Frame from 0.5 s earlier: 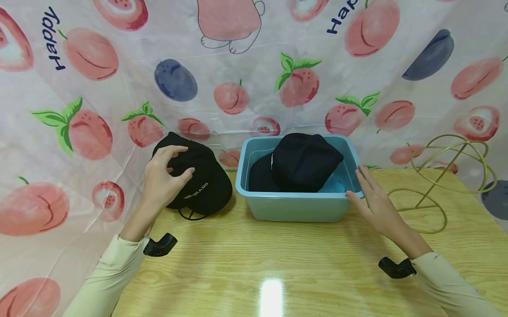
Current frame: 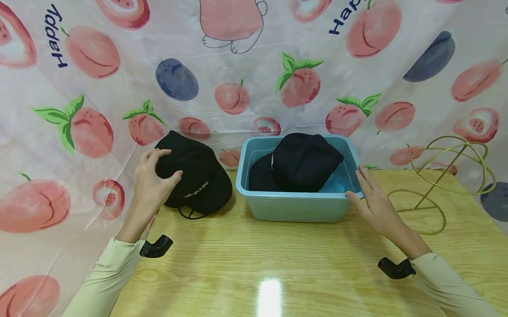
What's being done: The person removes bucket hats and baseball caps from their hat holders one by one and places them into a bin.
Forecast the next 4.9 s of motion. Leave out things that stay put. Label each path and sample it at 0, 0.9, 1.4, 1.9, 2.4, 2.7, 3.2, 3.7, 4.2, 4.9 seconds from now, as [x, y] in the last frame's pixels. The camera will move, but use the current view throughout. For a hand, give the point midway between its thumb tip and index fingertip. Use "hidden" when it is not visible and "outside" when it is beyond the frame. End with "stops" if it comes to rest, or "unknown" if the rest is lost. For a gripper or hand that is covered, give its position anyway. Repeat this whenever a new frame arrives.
black baseball cap with COLORADO lettering: [191, 172] [194, 173] [195, 174] [192, 176] [193, 175] [193, 173] [187, 170] [185, 169] [186, 170] [191, 161]
left hand: [178, 161] [180, 163] [174, 161] [169, 155] [168, 146] [168, 143] [167, 140] [164, 136] [165, 132] [167, 118]

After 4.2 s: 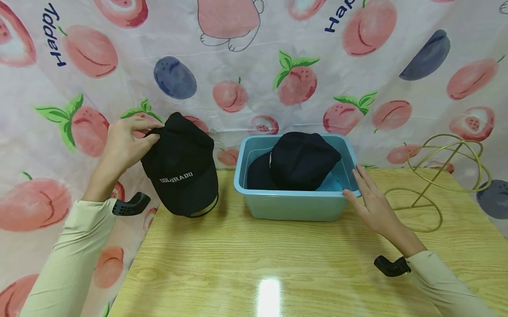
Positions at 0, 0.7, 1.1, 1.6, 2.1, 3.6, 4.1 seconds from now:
black baseball cap with COLORADO lettering: [180, 162] [184, 152] [195, 146] [218, 142] [240, 137] [289, 147] [299, 153]
left hand: [163, 129] [164, 116] [173, 108] [197, 101] [222, 94] [288, 111] [298, 117]

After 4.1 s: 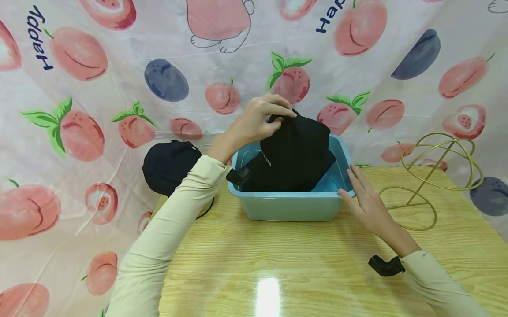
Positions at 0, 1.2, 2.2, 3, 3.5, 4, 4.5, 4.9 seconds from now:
black baseball cap with COLORADO lettering: [292, 154] [303, 163] [290, 163] stops
left hand: [290, 117] [303, 148] [281, 141] [255, 141] [240, 142] [227, 144] [210, 149] [198, 151]

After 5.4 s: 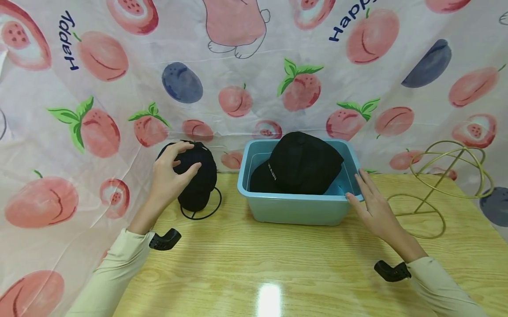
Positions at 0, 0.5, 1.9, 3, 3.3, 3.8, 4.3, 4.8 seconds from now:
plain dark navy baseball cap: [193, 174] [193, 174] [189, 171] [180, 170] [172, 170] [161, 173] [149, 173] [140, 164]
left hand: [199, 155] [184, 158] [173, 163] [153, 156] [148, 153] [136, 154] [120, 152] [110, 138]

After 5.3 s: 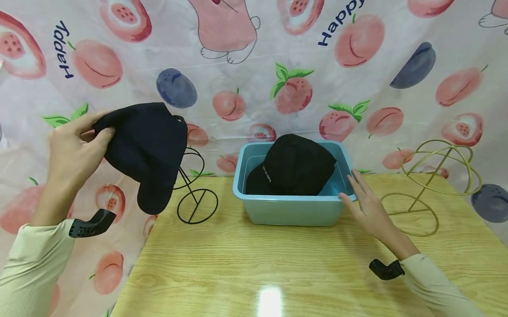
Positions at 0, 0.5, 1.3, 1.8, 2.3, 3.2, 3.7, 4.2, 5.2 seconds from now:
plain dark navy baseball cap: [148, 149] [166, 145] [185, 135] [204, 130] [224, 127] [268, 132] [288, 140] [301, 152] [303, 155]
left hand: [116, 118] [134, 108] [156, 93] [177, 86] [201, 85] [252, 92] [278, 100] [297, 114] [293, 152]

